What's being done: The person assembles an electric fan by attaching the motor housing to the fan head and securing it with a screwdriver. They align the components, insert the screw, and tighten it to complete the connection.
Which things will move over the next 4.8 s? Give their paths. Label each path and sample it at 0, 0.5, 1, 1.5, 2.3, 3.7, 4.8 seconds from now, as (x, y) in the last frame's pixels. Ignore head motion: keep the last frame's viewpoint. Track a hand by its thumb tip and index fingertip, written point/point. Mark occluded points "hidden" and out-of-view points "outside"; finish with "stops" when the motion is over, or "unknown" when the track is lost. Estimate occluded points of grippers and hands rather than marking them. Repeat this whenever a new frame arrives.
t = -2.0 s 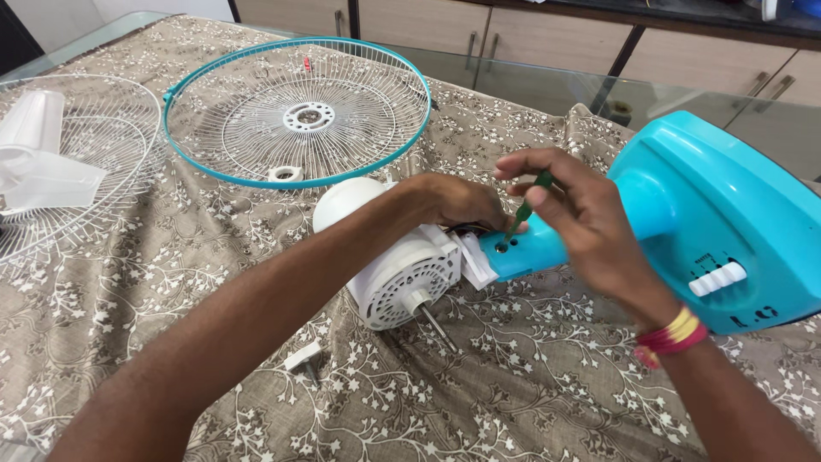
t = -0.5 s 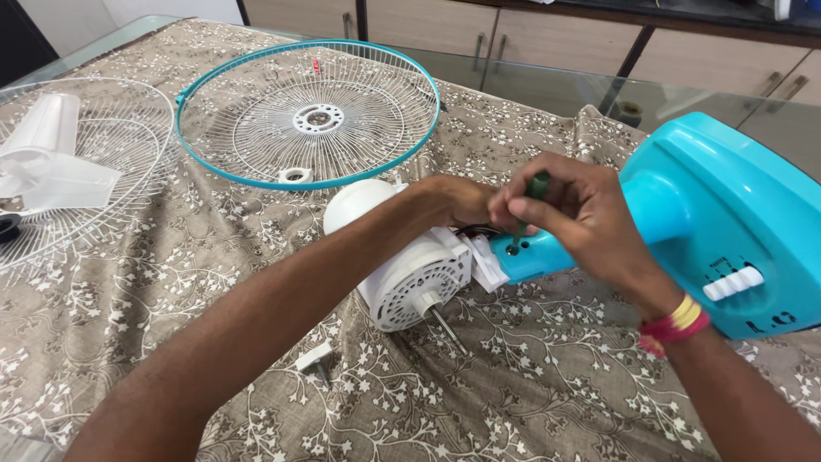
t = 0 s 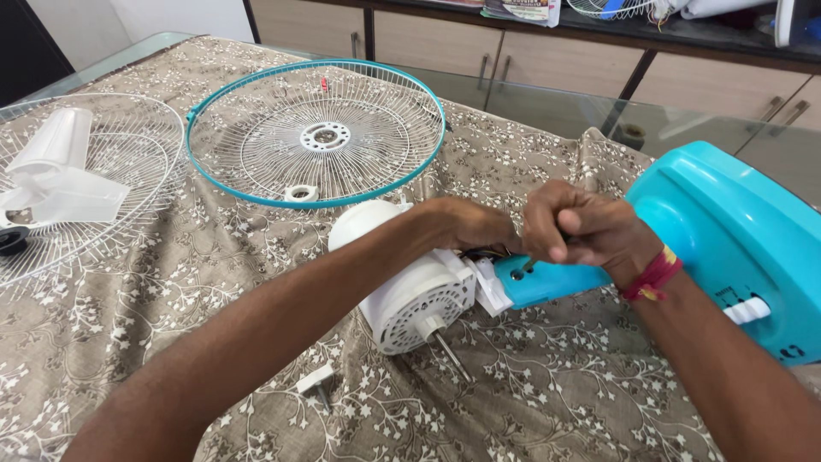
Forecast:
left hand: (527, 248)/(517, 265) (540, 251)/(529, 262) (551, 236)/(546, 264) (544, 213)/(531, 250) (544, 232)/(546, 252) (533, 260)/(521, 272) (530, 270)/(519, 278)
right hand: (572, 216)/(563, 257) (526, 206)/(540, 248) (550, 201)/(572, 257) (568, 186)/(550, 241) (550, 178)/(571, 212) (601, 241)/(544, 236) (560, 276)/(582, 278)

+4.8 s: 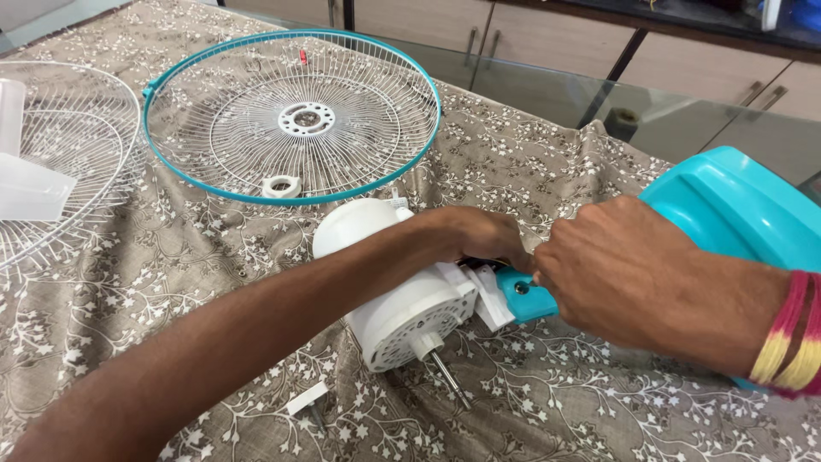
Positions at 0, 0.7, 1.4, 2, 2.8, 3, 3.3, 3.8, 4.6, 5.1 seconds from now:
green-handled screwdriver: hidden (506, 399) (515, 393) (536, 380) stops
white-headed wing screw: (308, 400) (308, 400) (318, 403) (474, 322) (556, 270) (559, 267) (557, 278) (550, 282) (554, 282) (556, 276)
left hand: (531, 270)/(518, 277) (499, 220)/(498, 217) (329, 418)/(320, 386) (498, 329)/(502, 320) (526, 270)/(531, 255) (520, 267)/(512, 257) (508, 300)/(499, 268) (522, 275)/(499, 265) (547, 301)/(524, 260) (540, 291)/(518, 273)
right hand: (566, 285)/(590, 287) (515, 412)/(524, 390) (527, 373)/(538, 359) (566, 295)/(562, 272) (553, 270)/(538, 244) (555, 271)/(541, 244) (551, 284)/(536, 253) (549, 301)/(536, 256) (550, 279)/(561, 250) (551, 275)/(570, 256)

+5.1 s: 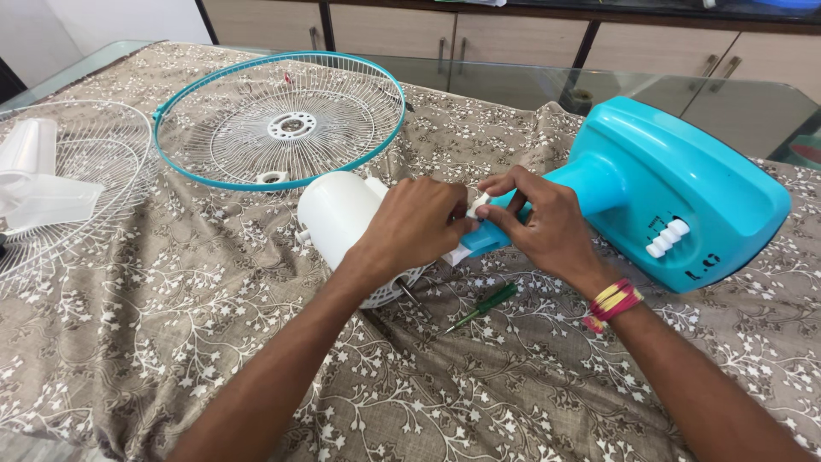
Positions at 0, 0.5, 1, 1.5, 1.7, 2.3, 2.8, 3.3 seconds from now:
left hand: (473, 227)/(456, 216) (457, 217)/(458, 216) (459, 206)/(459, 203) (458, 199)/(457, 202) (475, 206)/(460, 203) (468, 221)/(476, 199) (454, 206)/(446, 209) (448, 210)/(452, 203)
right hand: (478, 211)/(493, 196) (479, 210)/(496, 202) (487, 210)/(498, 208) (476, 223)/(490, 204) (476, 229)/(479, 199) (485, 215)/(486, 199) (499, 209)/(487, 203) (486, 214)/(484, 198)

